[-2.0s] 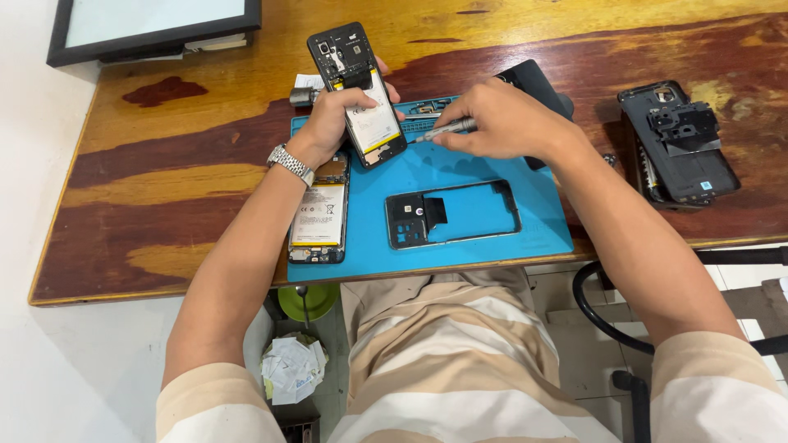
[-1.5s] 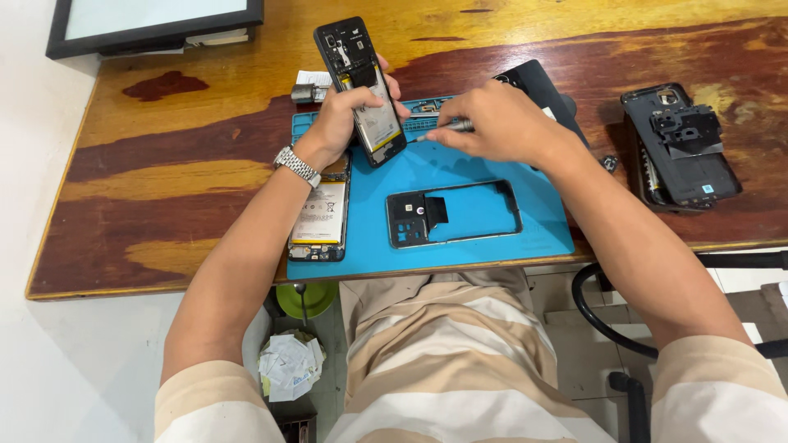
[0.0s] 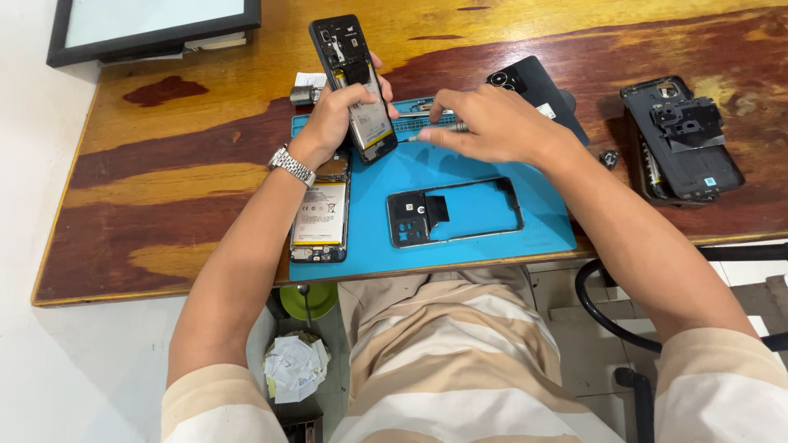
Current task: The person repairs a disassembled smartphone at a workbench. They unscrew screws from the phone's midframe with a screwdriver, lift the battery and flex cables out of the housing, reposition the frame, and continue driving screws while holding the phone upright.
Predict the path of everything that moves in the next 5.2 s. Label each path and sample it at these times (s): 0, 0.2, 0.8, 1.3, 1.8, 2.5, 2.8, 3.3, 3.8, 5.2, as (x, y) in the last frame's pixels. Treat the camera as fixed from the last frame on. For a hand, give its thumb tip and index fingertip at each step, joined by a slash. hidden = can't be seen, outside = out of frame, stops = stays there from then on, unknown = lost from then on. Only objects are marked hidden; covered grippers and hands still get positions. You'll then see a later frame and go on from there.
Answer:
opened black smartphone with exposed battery: (355, 91) (355, 91) (355, 90) (355, 89) (356, 90) (408, 124) (379, 94) (375, 91) (375, 91) (406, 129)
silver precision screwdriver: (438, 130) (438, 132) (437, 132) (439, 132) (438, 132) (464, 105) (458, 113) (451, 122) (451, 123) (472, 91)
left hand: (371, 91)/(382, 59) (372, 90)/(382, 58) (372, 91)/(382, 58) (374, 90)/(385, 56) (373, 91)/(384, 57) (416, 143)/(438, 117) (404, 103)/(414, 75) (396, 96)/(405, 68) (396, 96)/(404, 67) (419, 141)/(439, 113)
right hand: (427, 146)/(443, 120) (433, 147)/(441, 118) (443, 148)/(444, 109) (434, 144)/(445, 134) (437, 146)/(439, 113) (462, 117)/(467, 99) (470, 124)/(468, 108) (455, 132)/(455, 117) (451, 133)/(455, 119) (477, 105)/(481, 89)

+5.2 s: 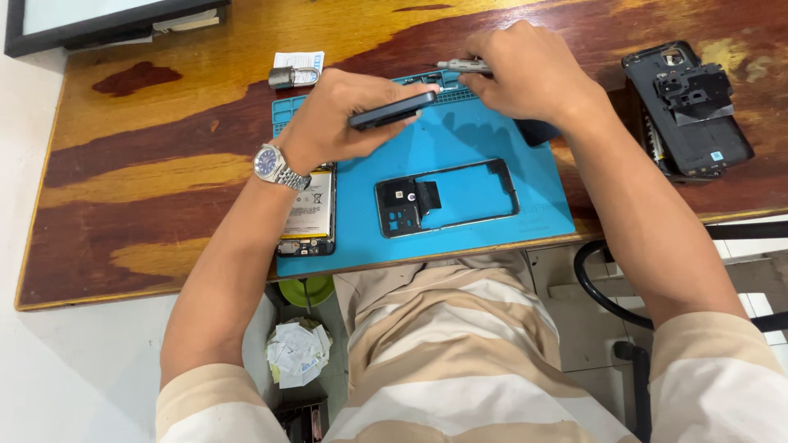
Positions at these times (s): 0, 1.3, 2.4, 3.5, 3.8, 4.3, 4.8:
opened black smartphone with exposed battery: (394, 111) (384, 68) (374, 65) (351, 67) (351, 70) (348, 70) (343, 66)
silver precision screwdriver: (464, 65) (436, 115) (435, 113) (441, 103) (437, 104) (437, 105) (430, 105)
left hand: (408, 123)/(429, 91) (406, 83)/(396, 85) (396, 73)/(393, 70) (371, 47)/(385, 34) (372, 57)/(391, 65) (381, 65)/(383, 54) (379, 60)/(378, 47)
right hand: (470, 80)/(474, 62) (449, 127)/(418, 111) (448, 125)/(432, 118) (434, 113)/(440, 101) (427, 102)/(444, 100) (427, 117)/(442, 82) (427, 109)/(443, 74)

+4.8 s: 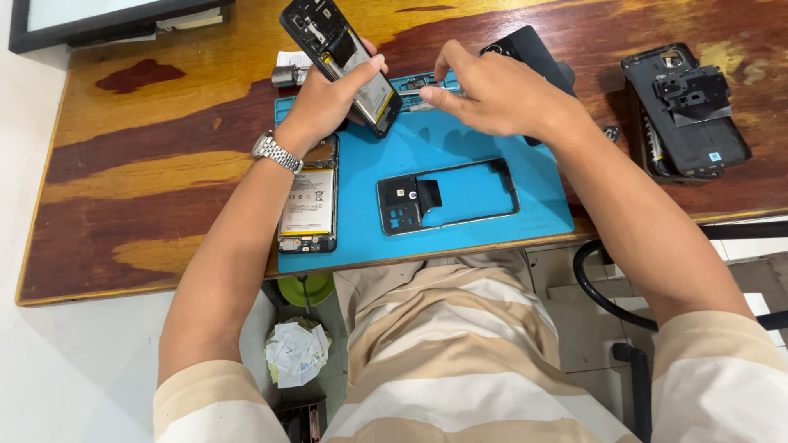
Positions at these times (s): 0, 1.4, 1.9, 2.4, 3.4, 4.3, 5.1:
silver precision screwdriver: (431, 105) (415, 121) (409, 122) (402, 110) (422, 101) (436, 111) (436, 112)
left hand: (381, 60)/(380, 47) (379, 75)/(386, 48) (380, 74)/(390, 49) (381, 78)/(391, 49) (381, 74)/(389, 49) (376, 72)/(384, 48) (381, 68)/(387, 47)
right hand: (428, 109)/(445, 74) (427, 131)/(395, 114) (424, 131)/(398, 118) (411, 122)/(396, 108) (419, 119)/(427, 107) (428, 124)/(428, 107) (419, 125)/(430, 108)

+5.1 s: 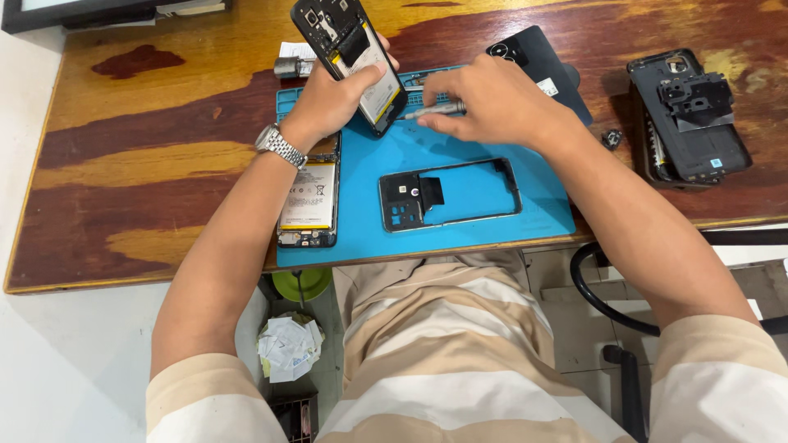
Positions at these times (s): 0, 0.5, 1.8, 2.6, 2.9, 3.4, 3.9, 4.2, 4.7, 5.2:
silver precision screwdriver: (438, 110) (437, 108) (435, 105) (409, 113) (403, 119) (399, 124) (402, 118) (401, 119) (410, 114) (428, 119)
left hand: (385, 63)/(391, 41) (381, 56)/(387, 42) (373, 54)/(380, 38) (384, 54)/(385, 36) (375, 57)/(379, 42) (373, 62)/(376, 42) (369, 59)/(372, 47) (372, 60)/(375, 44) (390, 54)/(391, 35) (388, 55)/(390, 38)
right hand: (421, 122)/(433, 105) (424, 121)/(437, 89) (431, 120)/(437, 91) (413, 127)/(406, 114) (410, 132)/(405, 115) (401, 135)/(403, 117) (399, 130)/(401, 111) (397, 130)/(401, 113) (408, 131)/(407, 110) (431, 132)/(421, 116)

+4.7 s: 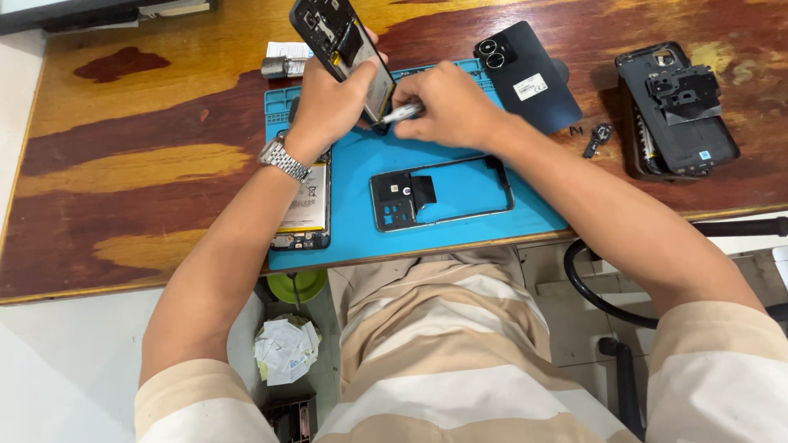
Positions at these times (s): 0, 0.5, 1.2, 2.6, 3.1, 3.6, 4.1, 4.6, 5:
opened black smartphone with exposed battery: (346, 60) (348, 60) (331, 46) (329, 45) (328, 39) (329, 39) (342, 47) stops
silver precision screwdriver: (401, 112) (420, 117) (427, 92) (417, 96) (414, 94) (423, 84) (397, 116) (390, 125) (392, 124)
left hand: (379, 52)/(379, 33) (377, 53)/(379, 35) (363, 29)/outside (361, 34)/(351, 6) (361, 32)/(350, 4) (360, 31)/(353, 7) (369, 37)/(369, 22) (365, 42)/(366, 31) (373, 42)/(373, 34)
right hand: (400, 130)/(398, 108) (423, 130)/(412, 114) (418, 106)/(425, 89) (416, 117)/(421, 66) (407, 109)/(414, 79) (419, 101)/(422, 83) (411, 129)/(396, 114) (401, 135)/(395, 119) (405, 136)/(397, 121)

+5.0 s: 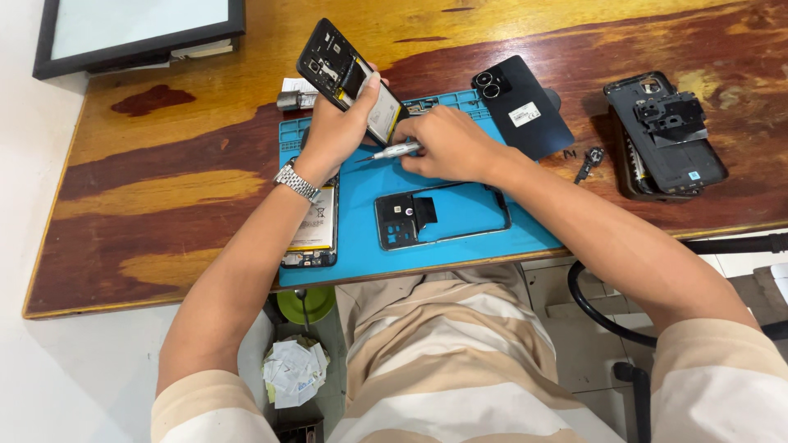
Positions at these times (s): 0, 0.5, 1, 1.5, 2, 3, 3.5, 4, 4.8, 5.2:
silver precision screwdriver: (396, 150) (396, 150) (393, 152) (395, 150) (392, 147) (386, 150) (389, 148) (404, 133) (384, 147) (387, 142)
left hand: (378, 76)/(379, 68) (374, 77)/(375, 68) (374, 79)/(375, 72) (375, 80)/(380, 77) (370, 80)/(374, 86) (368, 78)/(370, 80) (372, 79)/(374, 64) (371, 77)/(374, 65) (371, 84)/(375, 84) (368, 81)/(374, 82)
right hand: (409, 161)/(402, 147) (407, 161)/(398, 145) (406, 160)/(396, 146) (405, 159)/(399, 145) (397, 161)/(397, 142) (389, 164)/(395, 143) (394, 160)/(394, 143) (398, 146)/(394, 139) (394, 160)/(399, 143) (390, 156)/(397, 142)

